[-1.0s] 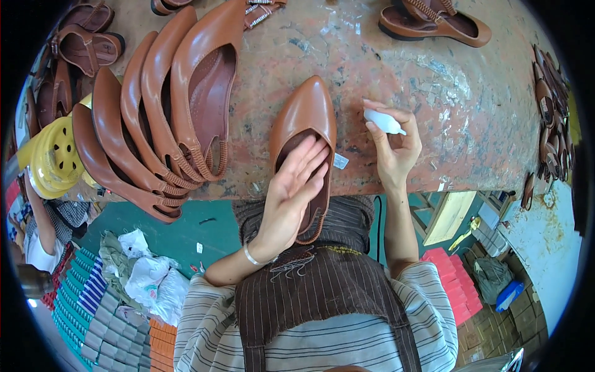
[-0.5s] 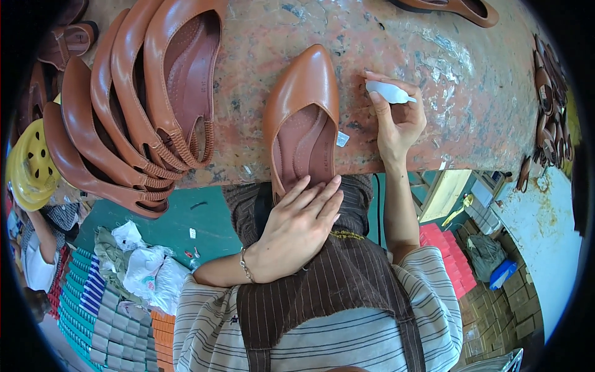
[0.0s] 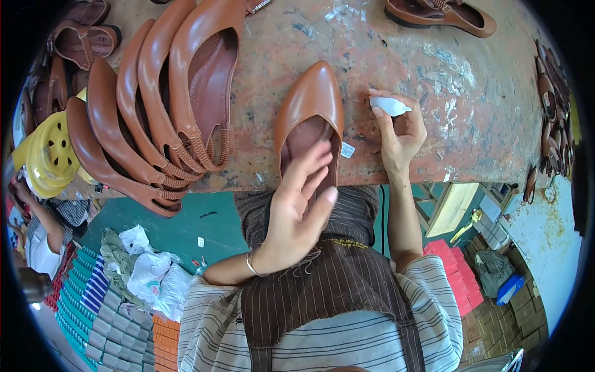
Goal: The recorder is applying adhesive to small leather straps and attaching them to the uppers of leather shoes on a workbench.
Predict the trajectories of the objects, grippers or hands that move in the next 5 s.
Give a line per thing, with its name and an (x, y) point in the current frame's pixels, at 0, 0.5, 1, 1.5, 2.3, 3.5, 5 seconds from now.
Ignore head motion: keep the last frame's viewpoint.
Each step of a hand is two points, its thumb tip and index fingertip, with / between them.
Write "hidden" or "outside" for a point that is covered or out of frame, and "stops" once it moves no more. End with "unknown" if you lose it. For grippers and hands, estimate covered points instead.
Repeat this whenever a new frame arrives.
brown pointed slingback shoe: (309, 128) (297, 128) (289, 116) (284, 105) (297, 115) (311, 130) (311, 122)
small white glue bottle: (390, 106) (371, 104) (365, 91) (364, 91) (364, 89) (380, 114) (354, 121)
left hand: (334, 193)/(329, 148) (285, 128)/(282, 108) (281, 105)/(285, 84) (275, 90)/(289, 82) (281, 99)/(295, 89) (318, 133)/(304, 128) (324, 139)/(325, 109)
right hand: (376, 106)/(386, 96) (358, 108)/(365, 97) (352, 99)/(360, 84) (354, 99)/(360, 83) (357, 97)/(362, 82) (370, 113)/(373, 100) (352, 131)/(359, 116)

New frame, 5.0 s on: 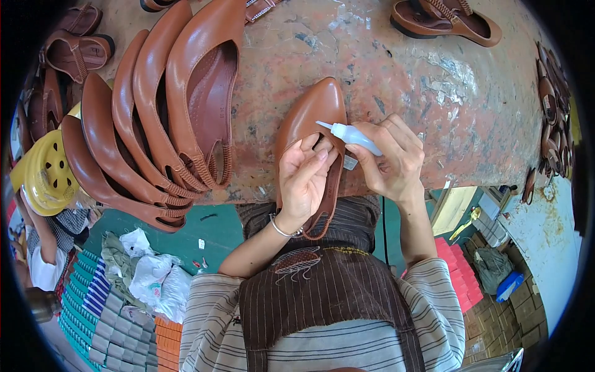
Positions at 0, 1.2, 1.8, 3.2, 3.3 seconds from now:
small white glue bottle: (354, 138) (361, 139) (443, 99) stops
left hand: (324, 153)/(325, 121) (322, 151)/(320, 114) (319, 153)/(310, 154) (312, 135)/(328, 125) (312, 135)/(328, 125)
right hand: (352, 144)/(359, 129) (357, 144)/(365, 133) (433, 102)/(447, 92) (335, 112)/(331, 109) (334, 112)/(331, 109)

